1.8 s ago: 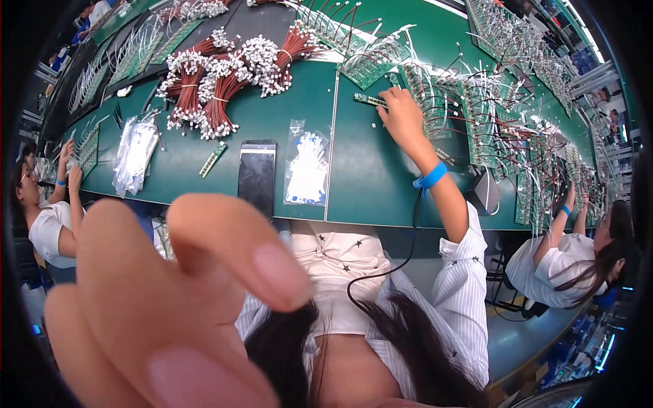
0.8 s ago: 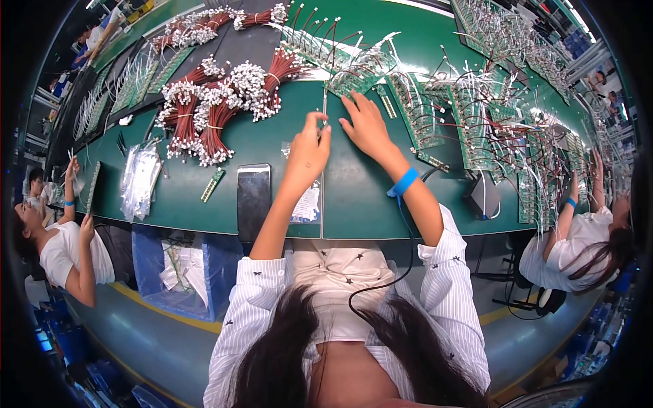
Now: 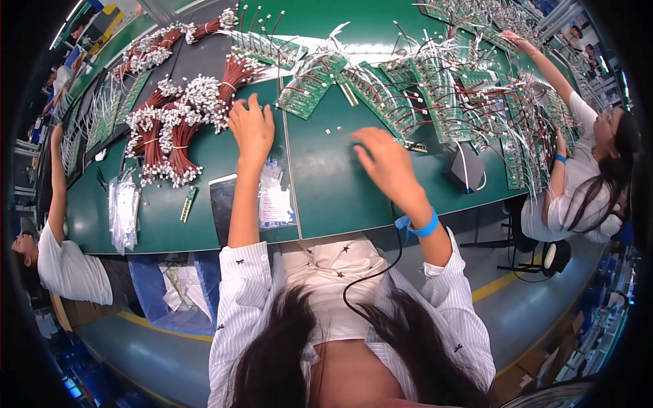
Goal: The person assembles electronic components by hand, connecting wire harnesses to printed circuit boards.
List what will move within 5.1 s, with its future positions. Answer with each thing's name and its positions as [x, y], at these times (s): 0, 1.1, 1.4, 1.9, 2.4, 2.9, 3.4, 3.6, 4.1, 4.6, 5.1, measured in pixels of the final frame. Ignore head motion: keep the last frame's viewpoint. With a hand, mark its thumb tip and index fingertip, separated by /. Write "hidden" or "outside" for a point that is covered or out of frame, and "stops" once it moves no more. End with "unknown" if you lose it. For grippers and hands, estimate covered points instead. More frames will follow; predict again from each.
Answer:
green circuit board panel with red and white cables: [311, 85] [306, 70] [304, 78] [253, 111] [193, 171] [178, 190] [185, 182] [189, 174] [212, 153] [209, 67] [356, 9]
green circuit board panel with red wires: [269, 50] [269, 50] [269, 50] [269, 50] [280, 48] [273, 49] [303, 69] [307, 85] [303, 94] stops
left hand: [272, 107]/[255, 93] [301, 89]/[258, 71] [277, 93]/[261, 88] [218, 146]/[217, 133] [177, 221]/[175, 206] [170, 241]/[166, 227] [175, 233]/[173, 217] [175, 228]/[174, 209] [185, 196]/[184, 175] [184, 113]/[180, 87] [300, 54]/[280, 28]
right hand: [356, 151]/[355, 137] [359, 132]/[365, 108] [360, 132]/[364, 111] [354, 135]/[356, 115] [310, 57]/[311, 58] [304, 48]/[311, 50] [331, 85]/[328, 88] [336, 108]/[332, 111] [308, 127]/[290, 138] [348, 45]/[341, 44] [401, 49]/[404, 25]

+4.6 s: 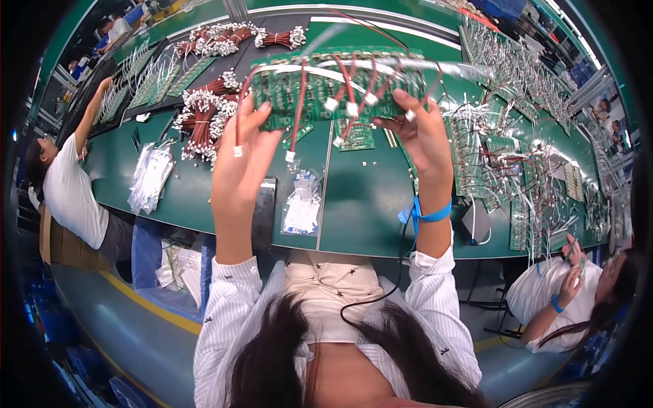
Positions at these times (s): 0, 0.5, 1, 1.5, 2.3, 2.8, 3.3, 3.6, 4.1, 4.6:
green circuit board panel with red and white cables: [339, 90] [399, 82] [396, 79] [325, 76] [294, 149] [342, 169] [306, 172] [288, 172] [306, 179] [293, 175]
four-board green panel section with cables: hidden hidden hidden [421, 73] [369, 183] [364, 178] [358, 172] stops
three-board green panel section with cables: hidden hidden hidden hidden hidden hidden [364, 179] [411, 188] [408, 215] [382, 205]
left hand: [260, 109]/[259, 86] [364, 93]/[352, 65] [369, 92]/[352, 71] [337, 88]/[321, 77] [287, 165]/[288, 149] [336, 187]/[329, 174] [327, 181]/[321, 167] [292, 173]/[302, 170] [303, 178]/[313, 180] [289, 175]/[299, 172]
right hand: [402, 95]/[396, 92] [441, 107]/[448, 86] [435, 104]/[445, 87] [412, 94]/[422, 86] [397, 188]/[406, 176] [355, 196]/[362, 168] [354, 199]/[363, 181] [405, 201]/[407, 186] [410, 218]/[420, 211] [384, 209]/[392, 205]

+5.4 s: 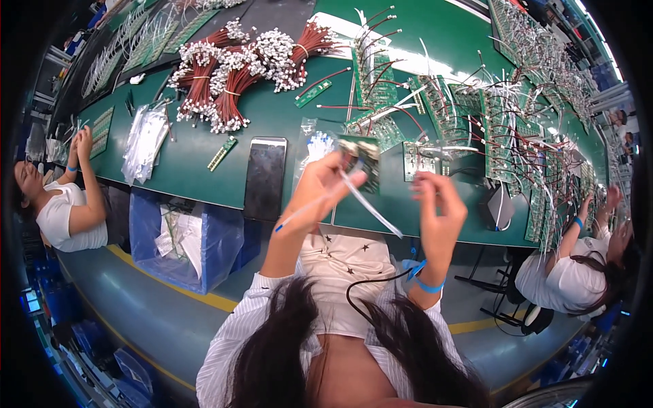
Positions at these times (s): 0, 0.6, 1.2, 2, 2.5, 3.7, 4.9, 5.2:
green circuit board panel with red and white cables: [358, 163] [385, 195] [395, 188] [375, 186] [378, 185] [369, 201] [368, 194] [367, 190]
clear bag of white and blue ribbon cables: [314, 153] [314, 153] [314, 153] [318, 168] [112, 165] hidden hidden hidden
left hand: [359, 173]/[362, 154] [367, 201]/[376, 186] [348, 197]/[352, 174] [326, 176]/[310, 160] [119, 169]/[119, 168] [360, 211]/[365, 200] [360, 198]/[363, 189] [357, 194]/[360, 183]
right hand: [423, 183]/[424, 174] [387, 200]/[392, 190] [391, 207]/[398, 199] [388, 195]/[392, 187] [392, 192]/[396, 182] [376, 211]/[379, 201] [382, 197]/[387, 184] [378, 197]/[380, 186]

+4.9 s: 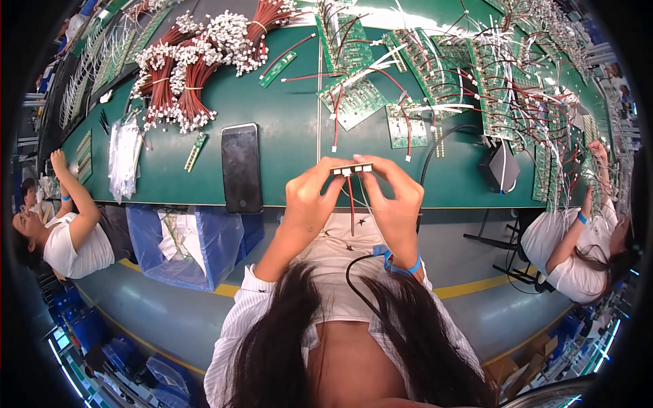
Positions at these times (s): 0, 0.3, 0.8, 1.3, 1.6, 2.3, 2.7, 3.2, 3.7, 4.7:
green circuit board panel with red and white cables: [352, 169] [350, 164] [350, 175] [354, 175] [356, 184] [357, 196] [358, 176] [357, 174] [355, 172] hidden
left hand: [344, 174]/[345, 165] [340, 170]/[342, 159] [337, 173]/[337, 163] [345, 192]/[347, 172] [321, 161]/[341, 161] [356, 204]/[348, 195] [353, 191]/[348, 175] [344, 186]/[342, 172] [345, 183]/[342, 168] [297, 162]/[293, 147]
right hand: [369, 171]/[371, 156] [364, 171]/[364, 158] [361, 175]/[366, 164] [367, 190]/[365, 175] [376, 185]/[367, 174] [371, 190]/[365, 177] [371, 183]/[376, 172] [364, 185]/[368, 173] [363, 181]/[368, 172] [343, 183]/[346, 171]

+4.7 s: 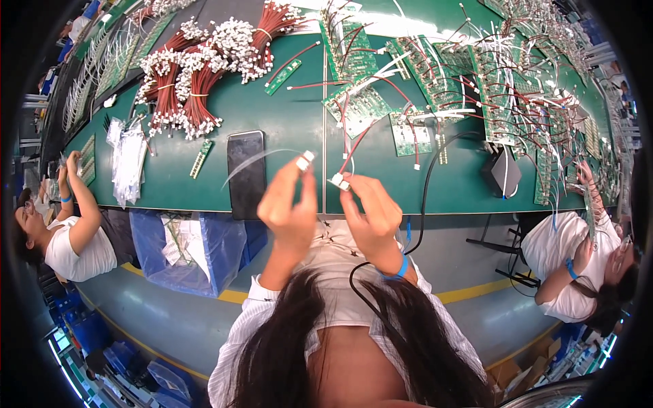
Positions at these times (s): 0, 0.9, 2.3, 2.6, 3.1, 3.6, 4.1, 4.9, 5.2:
three-board green panel section with cables: [411, 133] [411, 133] [427, 144] [431, 169] [420, 196] [409, 203] [423, 175] [397, 179] [405, 192]
narrow green circuit board with white cable: [305, 162] [248, 98] stops
narrow green circuit board with red wire: [340, 183] [267, 121] [275, 120] stops
left hand: [303, 169]/[299, 155] [240, 99]/[236, 86] [410, 157]/[413, 147] [419, 180]/[418, 162] [380, 187]/[394, 173] [368, 189]/[384, 176] [356, 165]/[359, 157] [381, 193]/[373, 169] [374, 183]/[377, 171]
right hand: [349, 191]/[352, 179] [292, 145]/[289, 130] [427, 173]/[433, 158] [442, 191]/[446, 178] [408, 196]/[415, 179] [400, 194]/[408, 176] [393, 185]/[408, 173] [395, 187]/[398, 172] [397, 187]/[400, 169]

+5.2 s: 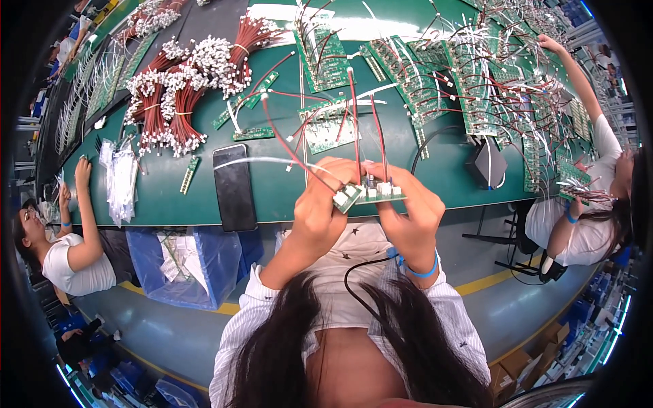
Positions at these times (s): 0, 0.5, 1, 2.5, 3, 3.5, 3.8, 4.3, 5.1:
four-board green panel section with cables: [330, 125] [330, 125] [330, 125] [330, 125] [330, 125] [336, 137] [350, 148] [363, 134] [362, 155]
three-board green panel section with cables: [379, 192] [368, 204] [377, 192] hidden hidden hidden hidden hidden hidden
left hand: [354, 186]/[353, 174] [347, 189]/[340, 174] [336, 171]/[332, 152] [264, 87]/[265, 72] [251, 171]/[253, 174] [307, 151]/[296, 133] [327, 154]/[329, 142] [353, 181]/[349, 159] [346, 169]/[338, 161]
right hand: [376, 188]/[375, 170] [368, 190]/[373, 173] [361, 185]/[368, 171] [383, 186]/[384, 174] [358, 141]/[361, 121] [365, 148]/[370, 126] [380, 161]/[380, 145] [352, 185]/[364, 153] [372, 170]/[380, 151]

